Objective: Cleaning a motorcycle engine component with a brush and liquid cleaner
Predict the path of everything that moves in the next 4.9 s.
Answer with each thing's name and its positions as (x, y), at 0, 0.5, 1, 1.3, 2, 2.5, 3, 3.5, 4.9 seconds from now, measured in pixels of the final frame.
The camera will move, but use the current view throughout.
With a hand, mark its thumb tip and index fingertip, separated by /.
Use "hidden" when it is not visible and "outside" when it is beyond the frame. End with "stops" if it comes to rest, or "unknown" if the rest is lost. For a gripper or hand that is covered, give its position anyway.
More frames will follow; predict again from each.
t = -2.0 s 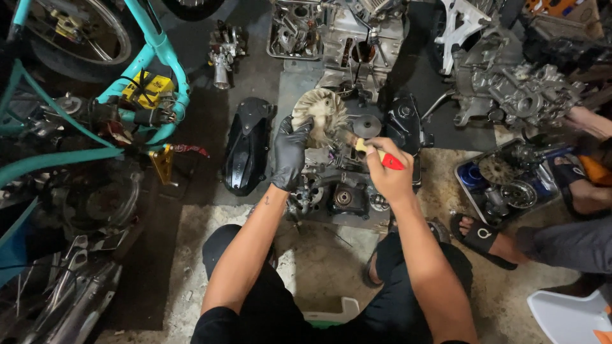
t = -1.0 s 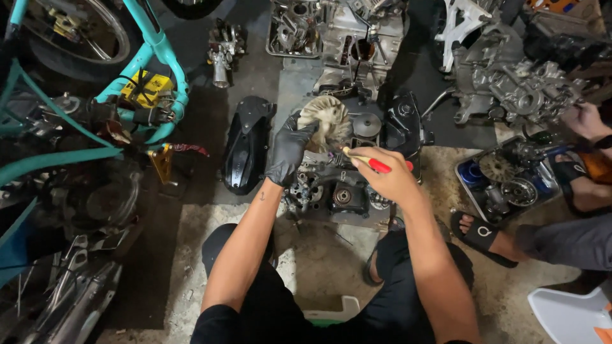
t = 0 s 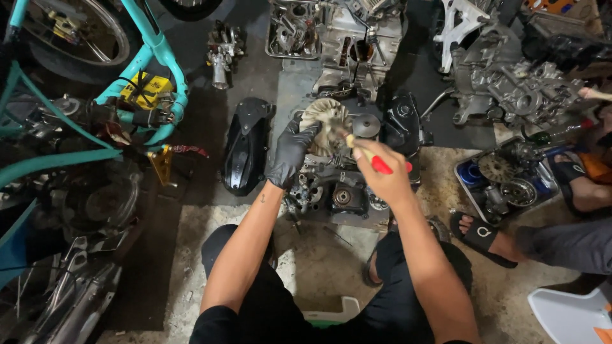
beige finned cooling fan: (325, 126) (324, 125) (325, 128) (323, 125) (327, 125) (322, 121) (315, 120) (311, 121) (310, 120)
red-tipped paintbrush: (358, 146) (363, 145) (361, 142) (348, 155) (352, 151) (349, 162) (347, 161) (348, 163) (352, 159)
left hand: (319, 122)/(305, 115) (321, 116)/(306, 111) (312, 127)/(304, 122) (313, 119)/(303, 113) (311, 125)/(306, 119) (308, 109)/(299, 103) (300, 110)/(294, 105) (306, 127)/(296, 111) (295, 109)/(289, 108)
right hand: (354, 153)/(352, 147) (361, 151)/(357, 146) (362, 148)/(358, 141) (346, 159)/(341, 153) (349, 154)/(345, 148) (347, 165)/(344, 160) (345, 165)/(341, 161) (347, 166)/(343, 163) (351, 164)/(346, 158)

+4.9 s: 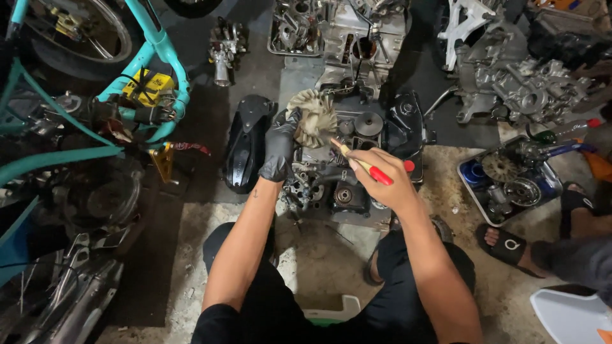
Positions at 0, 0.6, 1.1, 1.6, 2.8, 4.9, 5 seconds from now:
beige finned cooling fan: (312, 118) (316, 111) (320, 111) (316, 109) (321, 111) (327, 112) (328, 112)
left hand: (297, 106)/(291, 106) (304, 106)/(297, 102) (314, 104)/(307, 100) (303, 104)/(297, 102) (316, 113)/(305, 103) (311, 112)/(305, 105) (311, 116)/(306, 109)

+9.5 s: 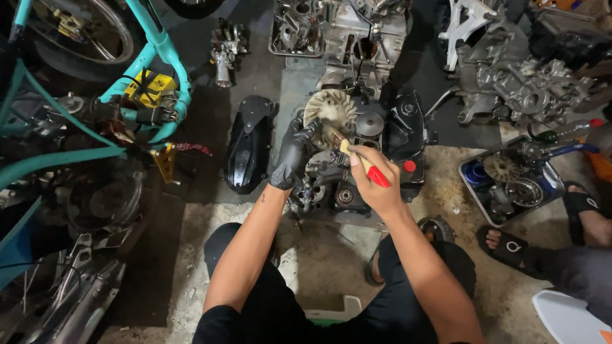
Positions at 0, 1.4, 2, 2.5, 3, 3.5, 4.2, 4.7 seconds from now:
beige finned cooling fan: (329, 118) (336, 132) (331, 132) (334, 135) (333, 136) (330, 135) (332, 136) (334, 140)
red-tipped paintbrush: (352, 152) (369, 144) (363, 145) (369, 145) (375, 141) (381, 145) (380, 138) (378, 140)
left hand: (313, 121)/(309, 116) (321, 126)/(321, 125) (308, 133)/(312, 127) (312, 133)/(316, 121) (317, 136)/(318, 129) (313, 129)/(314, 124) (312, 139)/(317, 130) (333, 132)/(331, 123)
right hand: (353, 156)/(347, 151) (366, 149)/(362, 141) (360, 150)/(357, 142) (367, 149)/(363, 144) (372, 144)/(369, 137) (382, 147)/(377, 144) (382, 141)/(377, 135) (379, 140)/(375, 135)

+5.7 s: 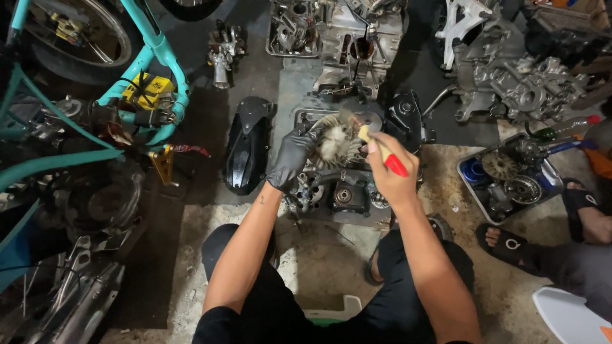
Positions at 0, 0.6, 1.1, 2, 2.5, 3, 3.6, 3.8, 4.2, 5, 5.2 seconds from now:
beige finned cooling fan: (332, 140) (327, 144) (329, 138) (327, 136) stops
red-tipped paintbrush: (371, 140) (356, 151) (351, 153) (358, 153) (360, 148) (357, 148) (357, 151) (354, 150) (354, 149) (347, 165) (351, 159)
left hand: (312, 129)/(315, 126) (315, 130)/(315, 130) (322, 120)/(321, 117) (314, 125)/(309, 124) (317, 120)/(317, 118) (322, 116)/(315, 113) (312, 124)/(318, 121) (310, 126)/(319, 120) (311, 126)/(313, 122) (254, 150)/(258, 152) (258, 152)/(262, 154)
right hand: (372, 143)/(368, 137) (352, 156)/(350, 152) (351, 161)/(345, 154) (355, 159)/(349, 152) (357, 152)/(353, 145) (356, 151)/(353, 145) (354, 154)/(350, 149) (349, 155)/(346, 147) (352, 157)/(348, 150) (349, 166)/(343, 162) (350, 166)/(343, 162)

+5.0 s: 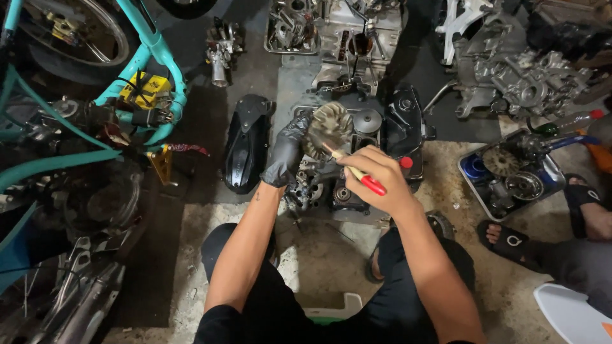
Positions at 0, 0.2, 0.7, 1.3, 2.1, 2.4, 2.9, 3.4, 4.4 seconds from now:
beige finned cooling fan: (328, 130) (326, 130) (327, 131) (326, 129) (326, 129) (322, 136) (319, 138) (321, 139) (315, 138)
red-tipped paintbrush: (346, 163) (350, 157) (348, 165) (342, 166) (347, 162) (342, 170) (341, 169) (352, 157) (365, 148)
left hand: (254, 148)/(257, 150) (258, 150)/(261, 152) (261, 153)/(265, 155) (262, 158)/(266, 159) (266, 162)/(269, 163) (269, 164)/(272, 165) (273, 158)/(276, 159) (273, 149)/(275, 150) (274, 128)/(275, 128)
right hand: (349, 164)/(342, 160) (349, 164)/(342, 160) (346, 169)/(340, 165) (340, 172)/(333, 168) (343, 174)/(335, 170) (341, 177)/(333, 173) (341, 176)/(333, 173) (350, 165)/(343, 160) (363, 151)/(356, 145)

